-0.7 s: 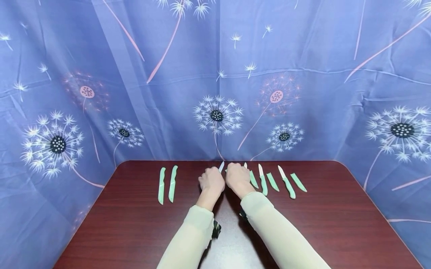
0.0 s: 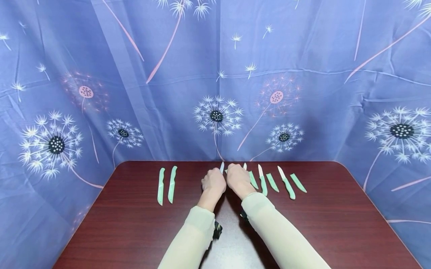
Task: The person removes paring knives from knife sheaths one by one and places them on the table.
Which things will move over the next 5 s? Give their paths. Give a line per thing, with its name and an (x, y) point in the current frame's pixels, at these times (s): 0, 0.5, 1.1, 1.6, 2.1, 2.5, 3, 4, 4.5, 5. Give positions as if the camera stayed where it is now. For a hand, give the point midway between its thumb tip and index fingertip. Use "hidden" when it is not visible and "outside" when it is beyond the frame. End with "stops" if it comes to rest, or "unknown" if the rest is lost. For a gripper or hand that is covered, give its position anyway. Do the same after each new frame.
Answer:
mint green paring knife: (172, 181) (172, 181) (172, 181) (172, 181) (172, 181) (172, 181) hidden hidden (176, 185) (181, 185)
mint green knife sheath: (171, 193) (171, 193) (171, 193) (171, 193) (171, 193) (171, 193) hidden hidden (178, 197) (184, 195)
left hand: (222, 177) (222, 178) (223, 178) (224, 178) (219, 176) (209, 175) (188, 171) (177, 172) (180, 175) (182, 175)
right hand: (233, 174) (234, 174) (234, 174) (233, 175) (232, 175) (229, 180) (219, 190) (211, 195) (208, 196) (203, 196)

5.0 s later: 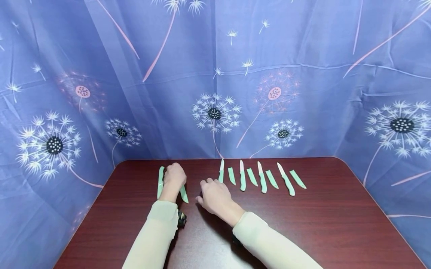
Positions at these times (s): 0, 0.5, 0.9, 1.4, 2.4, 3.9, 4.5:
mint green paring knife: (181, 183) (185, 184) (190, 185) (193, 186) (195, 188) (211, 175) (222, 173)
mint green knife sheath: (184, 194) (189, 193) (194, 193) (198, 193) (201, 192) (220, 177) (230, 174)
left hand: (181, 173) (183, 173) (188, 173) (190, 175) (193, 184) (208, 175) (217, 173)
right hand: (202, 194) (199, 197) (197, 197) (203, 197) (208, 195) (227, 179) (237, 175)

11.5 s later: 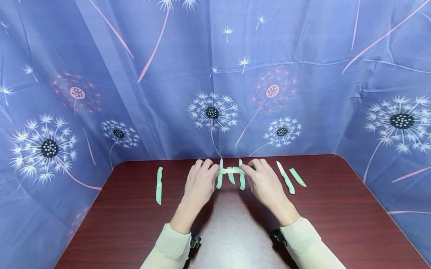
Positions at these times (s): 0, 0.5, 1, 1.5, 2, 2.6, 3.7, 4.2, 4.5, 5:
mint green paring knife: (225, 171) (224, 171) (224, 170) (224, 170) (223, 169) (223, 169) (222, 168) (220, 167) (219, 166) (211, 164)
left hand: (219, 172) (219, 171) (218, 171) (217, 171) (217, 171) (216, 171) (215, 169) (212, 169) (210, 169) (205, 169)

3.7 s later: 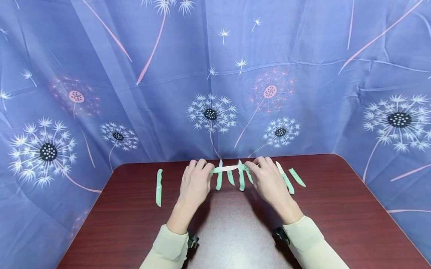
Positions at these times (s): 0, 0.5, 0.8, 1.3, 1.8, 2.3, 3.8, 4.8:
mint green paring knife: (221, 169) (219, 168) (218, 167) (210, 165) (204, 165) (201, 165) (200, 171) (199, 171)
mint green knife sheath: (245, 168) (246, 168) (245, 169) (240, 171) (231, 170) (222, 167) (207, 168) hidden
left hand: (214, 171) (211, 170) (209, 171) (204, 170) (199, 169) (198, 170) (200, 177) (198, 177)
right hand: (250, 168) (250, 168) (250, 170) (245, 172) (234, 172) (224, 169) (213, 171) (209, 169)

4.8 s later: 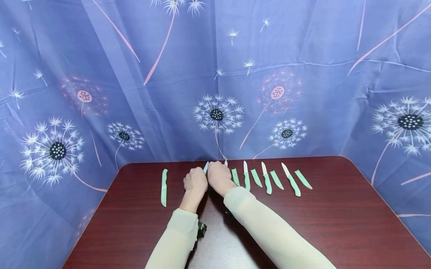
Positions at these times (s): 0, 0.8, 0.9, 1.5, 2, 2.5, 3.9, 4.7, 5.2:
left hand: (203, 177) (204, 177) (205, 178) (208, 179) (207, 179) (204, 175) (188, 173) (168, 174) (167, 176)
right hand: (214, 170) (215, 172) (215, 172) (217, 171) (219, 172) (218, 174) (217, 185) (208, 193) (204, 194)

